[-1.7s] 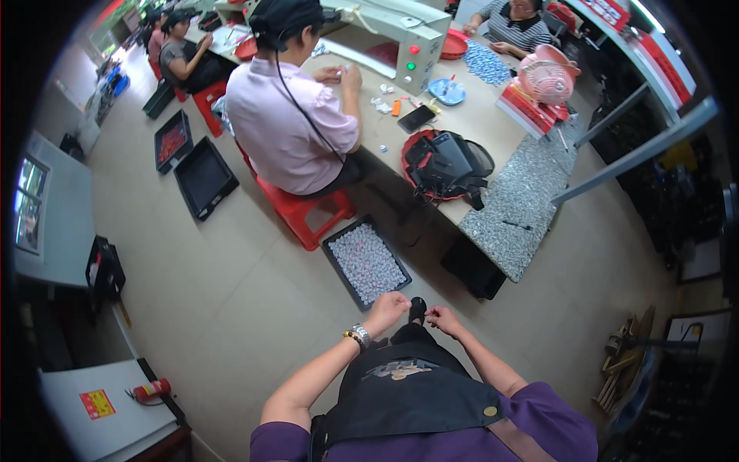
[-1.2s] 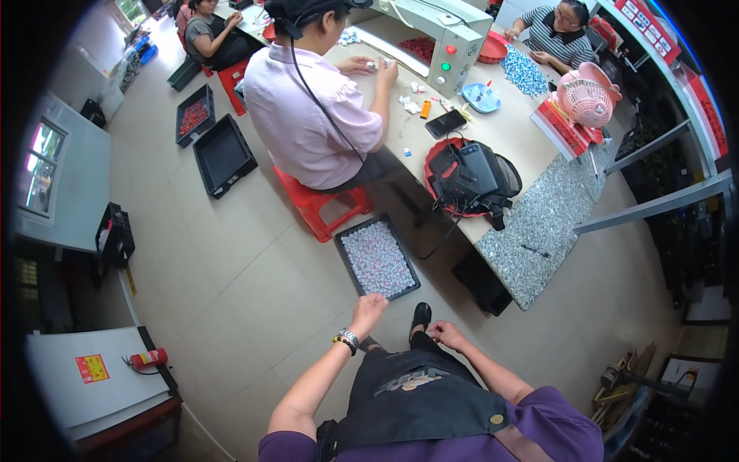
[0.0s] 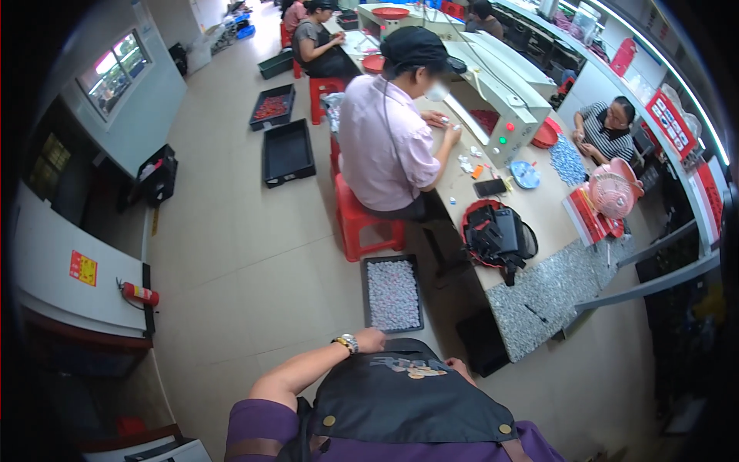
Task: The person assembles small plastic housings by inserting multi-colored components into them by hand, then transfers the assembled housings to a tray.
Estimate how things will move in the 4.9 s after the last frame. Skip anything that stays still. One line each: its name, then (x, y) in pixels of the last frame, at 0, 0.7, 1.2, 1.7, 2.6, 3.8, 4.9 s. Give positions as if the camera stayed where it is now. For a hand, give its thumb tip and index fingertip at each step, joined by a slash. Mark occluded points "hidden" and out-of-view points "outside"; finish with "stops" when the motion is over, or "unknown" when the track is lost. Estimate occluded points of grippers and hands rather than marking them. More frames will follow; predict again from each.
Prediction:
left hand: (382, 349)/(380, 345) (368, 353)/(369, 350) stops

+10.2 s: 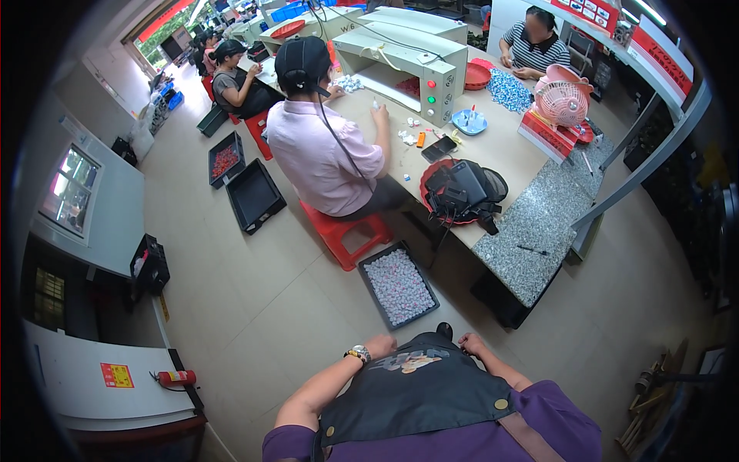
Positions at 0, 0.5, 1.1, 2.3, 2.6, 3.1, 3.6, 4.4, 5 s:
left hand: (394, 351)/(395, 348) (395, 351)/(395, 348) (393, 353)/(391, 351) (382, 358)/(383, 357) stops
right hand: (461, 346)/(459, 342) (462, 346)/(460, 342) (460, 343)/(460, 343) (420, 320)/(412, 303) (418, 323)/(410, 304) (419, 323)/(412, 303) (417, 317)/(415, 309) (423, 319)/(418, 309) (424, 323)/(416, 305)

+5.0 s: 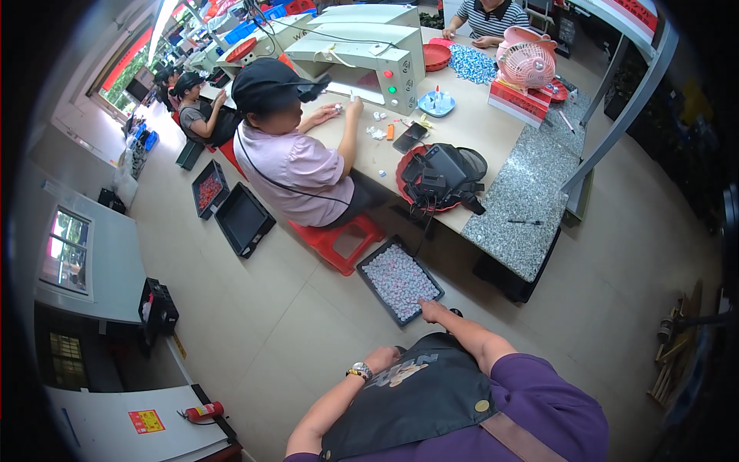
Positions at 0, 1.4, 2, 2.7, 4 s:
left hand: (397, 358)/(399, 356) (399, 316)/(397, 316) (387, 301)/(381, 303) (376, 290)/(382, 290) (365, 296)/(376, 297)
right hand: (430, 315)/(418, 298) (431, 270)/(431, 269) (426, 263)/(429, 259) (423, 258)/(426, 261) (414, 252)/(419, 258)

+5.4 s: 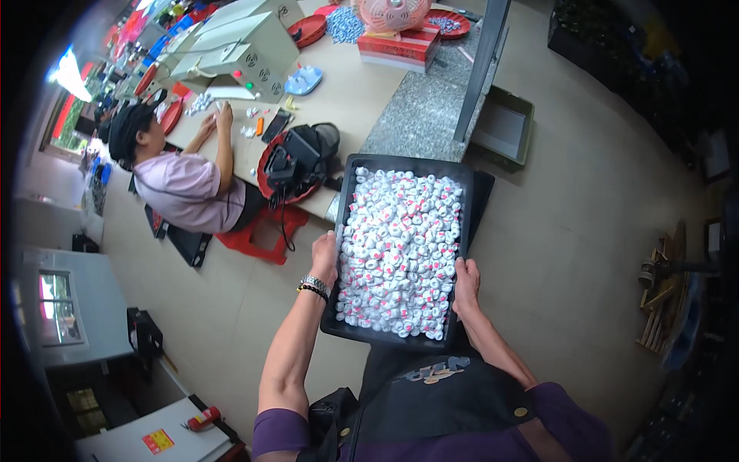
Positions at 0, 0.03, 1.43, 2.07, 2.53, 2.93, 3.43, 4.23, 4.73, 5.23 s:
black tray of white and pink plastic housings: (398, 252) (397, 248) (391, 204) stops
left hand: (331, 231)/(340, 238) (331, 226)/(340, 233) (364, 208)/(346, 187) (375, 208)/(359, 192) (377, 211)/(358, 191) (356, 214)/(335, 195) (351, 215)/(324, 202) (351, 195)/(328, 215) (357, 205)/(330, 215) (355, 199)/(327, 212)
right hand: (460, 257)/(460, 271) (458, 254)/(458, 268) (380, 185)/(381, 161) (377, 188)/(375, 173) (379, 178)/(378, 168) (349, 87)/(345, 79) (329, 46)/(327, 46) (314, 50)/(311, 43) (303, 26)/(306, 26) (323, 8)/(325, 8)

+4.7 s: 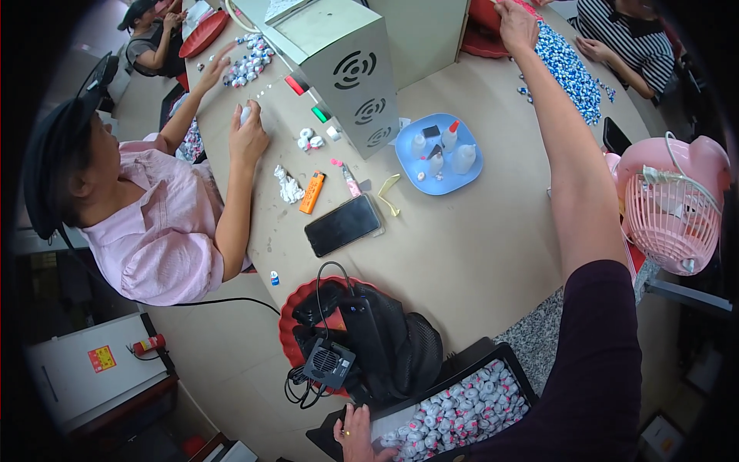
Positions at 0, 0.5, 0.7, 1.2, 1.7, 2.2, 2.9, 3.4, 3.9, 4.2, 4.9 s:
red scalloped plastic plate: (491, 12) outside outside (581, 328) outside outside outside outside outside outside (499, 397)
left hand: (400, 447)/(365, 409) (402, 446)/(363, 405) (399, 439)/(364, 401) (361, 429)/(346, 392) outside outside outside outside outside outside/(335, 455) (434, 412)/(418, 391)
right hand: (500, 7)/(504, 10) (544, 5)/(543, 5) (561, 5)/(555, 4) (572, 363)/(590, 363) outside (437, 423)/(450, 404) (416, 423)/(424, 407) (419, 427)/(430, 413) (426, 438)/(436, 428) (422, 439)/(432, 429) (445, 451)/(464, 445)

